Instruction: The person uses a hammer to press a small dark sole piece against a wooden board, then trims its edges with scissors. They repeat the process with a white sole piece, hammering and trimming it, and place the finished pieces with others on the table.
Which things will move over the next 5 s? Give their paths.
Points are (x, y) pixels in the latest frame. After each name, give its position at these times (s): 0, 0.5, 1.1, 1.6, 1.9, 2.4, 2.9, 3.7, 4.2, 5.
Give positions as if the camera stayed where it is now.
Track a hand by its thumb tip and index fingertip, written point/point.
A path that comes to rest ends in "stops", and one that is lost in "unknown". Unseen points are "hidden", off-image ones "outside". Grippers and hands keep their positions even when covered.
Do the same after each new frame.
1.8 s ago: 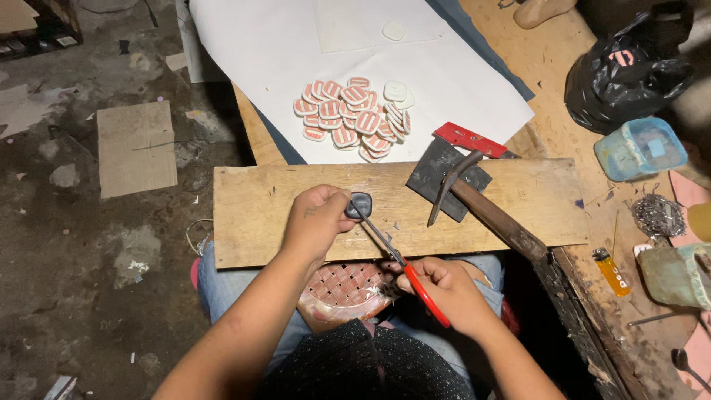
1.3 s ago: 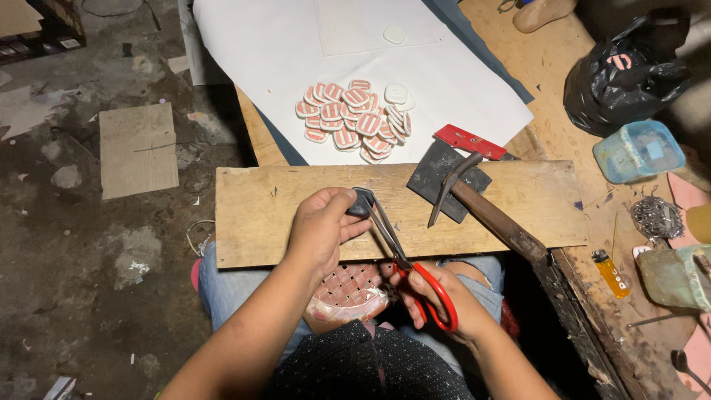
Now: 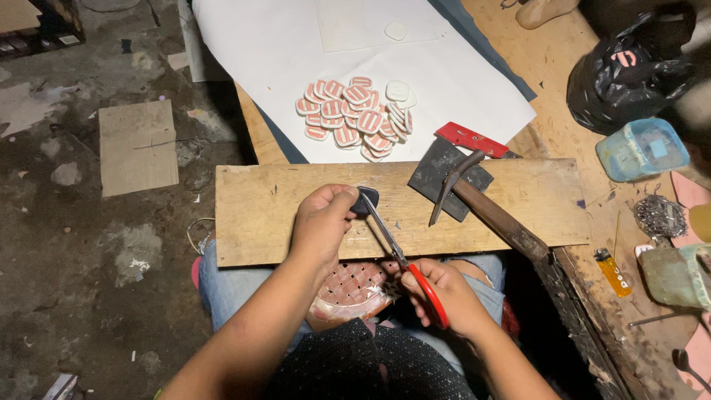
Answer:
red-handled scissors: (403, 262) (402, 262) (401, 261) (401, 263) (397, 261) (396, 259) (396, 261) (500, 212) (535, 173) (537, 175)
wooden-handled hammer: (481, 204) (481, 204) (481, 204) (481, 204) (481, 204) (481, 204) (481, 204) (481, 204) (481, 204) (456, 239)
left hand: (353, 192)/(358, 197) (350, 196)/(357, 200) (351, 197)/(356, 201) (353, 198)/(355, 184) (356, 201)/(359, 188) (354, 203)/(356, 194) (354, 200)/(355, 200) (351, 202)/(350, 192) (360, 210)/(360, 193) (371, 206)/(375, 203)
right hand: (405, 277)/(397, 281) (405, 272)/(389, 278) (404, 273)/(401, 286) (401, 281)/(395, 282) (402, 283)/(404, 276) (402, 284)/(404, 274) (398, 279)/(387, 276) (498, 241)/(521, 231) (536, 194)/(554, 182) (427, 249)/(434, 224)

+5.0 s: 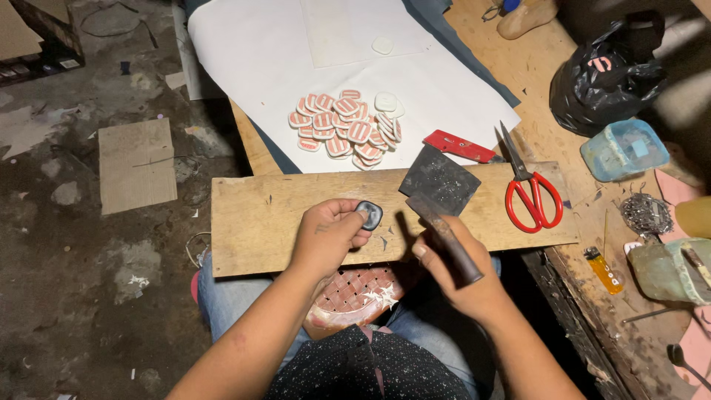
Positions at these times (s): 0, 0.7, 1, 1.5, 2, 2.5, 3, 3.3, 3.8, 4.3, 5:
wooden-handled hammer: (447, 242) (413, 256) (414, 267) (403, 276) (418, 277) (418, 228) (380, 238) (404, 223) (398, 230) (391, 234) (379, 233)
small dark slotted piece: (369, 216) (377, 229) (365, 225) (373, 224) (381, 243) (356, 218) stops
left hand: (364, 214)/(368, 211) (368, 234)/(375, 221) (357, 226)/(359, 219) (364, 233)/(364, 225) (367, 243)/(371, 240) (339, 228)/(342, 219) (356, 240)/(351, 206) (360, 237)/(351, 207) (362, 236)/(351, 208) (364, 237)/(351, 210) (360, 240)/(346, 198)
right hand: (420, 253)/(426, 229) (389, 262)/(388, 249) (392, 271)/(394, 258) (392, 272)/(393, 259) (388, 277)/(398, 269) (412, 251)/(419, 225) (385, 255)/(375, 221) (406, 241)/(401, 209) (396, 248)/(392, 216) (387, 248)/(386, 218) (376, 248)/(376, 221)

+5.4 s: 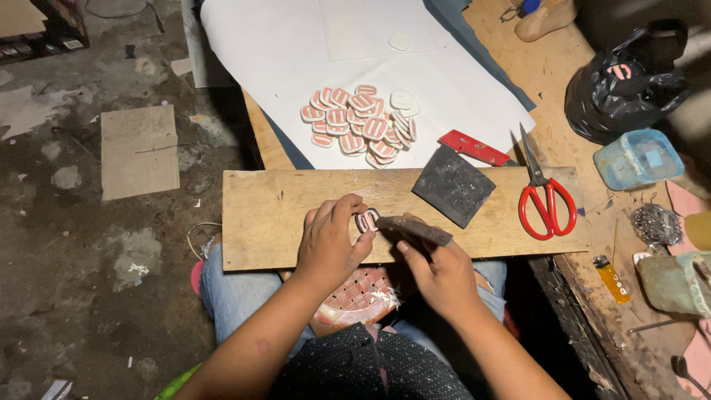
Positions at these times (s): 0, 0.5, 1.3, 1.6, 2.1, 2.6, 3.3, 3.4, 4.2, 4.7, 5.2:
wooden-handled hammer: (417, 231) (426, 222) (417, 281) (427, 273) (408, 292) (425, 279) (416, 287) (412, 289) (411, 293) (434, 219) (408, 229)
small dark slotted piece: (368, 221) (364, 205) (379, 227) (381, 230) (385, 234) (377, 236) (376, 234) (374, 233) (375, 220) (374, 214) (373, 213)
left hand: (369, 237)/(358, 199) (360, 216)/(362, 202) (376, 227)/(385, 214) (371, 229)/(378, 217) (373, 233)/(383, 221) (374, 241)/(378, 227) (373, 235)/(378, 226) (369, 233)/(376, 221) (364, 224)/(367, 206) (370, 231)/(368, 208) (373, 229)/(366, 201)
right hand: (403, 248)/(405, 225) (427, 240)/(427, 203) (412, 280)/(402, 242) (417, 278)/(410, 244) (403, 288)/(395, 253) (416, 290)/(407, 252) (404, 285)/(399, 252) (402, 287)/(399, 254) (400, 289)/(401, 265) (418, 233)/(422, 207) (408, 245)/(396, 216)

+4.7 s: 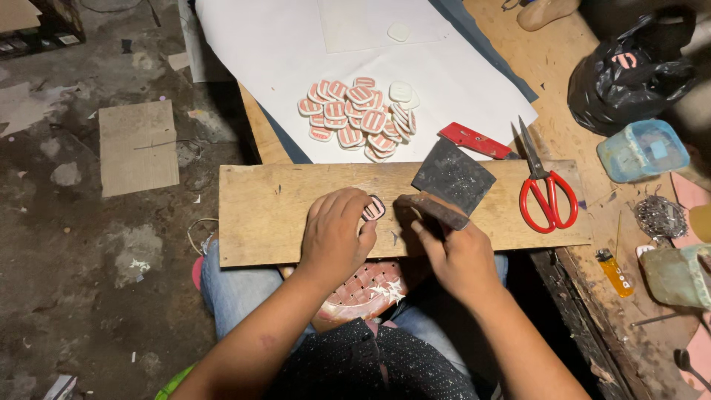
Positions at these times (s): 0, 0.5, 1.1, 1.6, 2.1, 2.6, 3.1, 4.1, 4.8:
wooden-handled hammer: (434, 213) (408, 224) (421, 219) (393, 204) (388, 209) (414, 206) (468, 198) (468, 201) (448, 245)
small dark slotted piece: (373, 209) (372, 208) (374, 207) (364, 209) (368, 208) (372, 206) (376, 204) (389, 218) (379, 212)
left hand: (369, 226)/(367, 203) (372, 223)/(365, 196) (374, 222)/(368, 199) (369, 226)/(367, 218) (367, 227)/(364, 221) (374, 222)/(367, 215) (361, 204)/(367, 198) (374, 223)/(377, 214) (365, 218)/(367, 211)
right hand: (417, 228)/(422, 201) (408, 240)/(396, 210) (411, 234)/(408, 207) (389, 216)/(383, 189) (380, 223)/(375, 198) (407, 220)/(405, 192) (445, 200)/(455, 173) (453, 214)/(471, 185) (434, 254)/(452, 216)

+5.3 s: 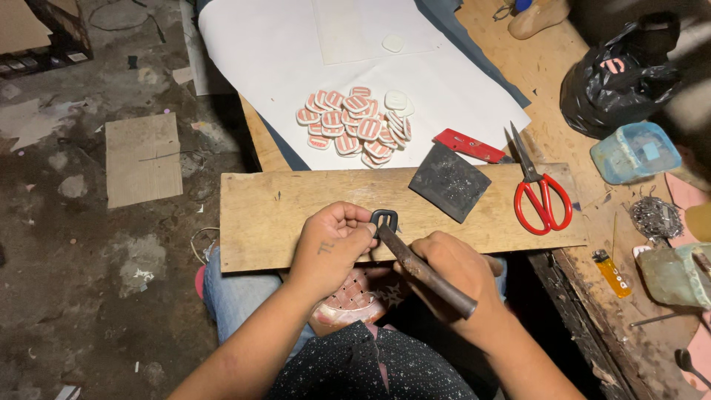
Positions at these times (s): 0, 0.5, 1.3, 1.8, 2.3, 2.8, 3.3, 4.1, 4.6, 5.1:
wooden-handled hammer: (427, 274) (436, 276) (435, 285) (438, 239) (403, 202) (382, 199) (395, 212) (459, 201) (467, 204) (467, 204)
small dark slotted piece: (383, 222) (391, 236) (393, 247) (368, 213) (366, 216) (364, 215) (363, 215) (366, 211) (393, 237) (629, 75)
left hand: (371, 229)/(372, 219) (374, 238)/(377, 237) (377, 247)/(378, 244) (362, 226)/(366, 223) (368, 232)/(356, 198) (367, 234)/(357, 201) (369, 234)/(351, 191) (368, 227)/(366, 212) (385, 237)/(391, 229) (368, 200)/(361, 190)
right hand: (399, 273)/(414, 255) (396, 270)/(419, 264) (392, 275)/(421, 271) (434, 237)/(441, 221) (394, 216)/(403, 208) (375, 219)/(384, 210) (383, 229)/(381, 213) (429, 207)/(431, 176) (402, 240)/(400, 237) (641, 63)/(639, 63)

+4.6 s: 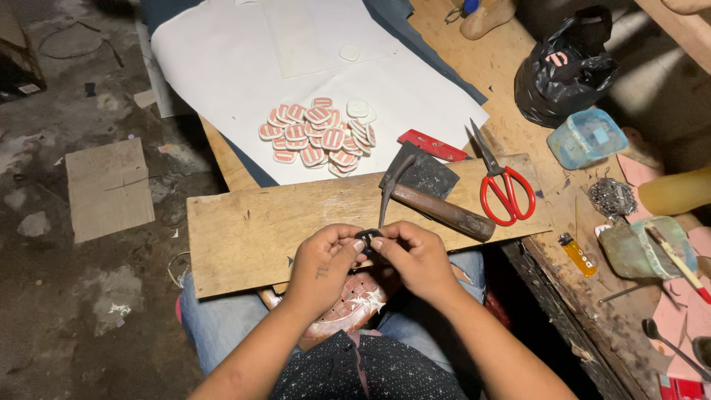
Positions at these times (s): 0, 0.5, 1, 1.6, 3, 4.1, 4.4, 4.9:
red-handled scissors: (495, 171) (495, 171) (495, 171) (495, 171) (495, 171) (494, 173) (499, 167) (384, 278)
small dark slotted piece: (369, 242) (572, 67) (589, 74) stops
small white rounded piece: hidden hidden hidden hidden (342, 159) (342, 232) (340, 226) (331, 213)
left hand: (360, 243)/(365, 235) (340, 209)/(333, 199) (340, 208)/(332, 200) (340, 204)/(331, 199) (342, 208)/(336, 203) (337, 232)/(333, 221) (330, 229)/(330, 217) (323, 215)/(319, 205)
right hand: (378, 245)/(375, 242) (580, 56)/(578, 56) (526, 160)/(525, 153) (506, 170)/(516, 161) (353, 164)/(351, 143) (492, 198)/(513, 178) (499, 196)/(513, 177) (394, 291)/(374, 286)

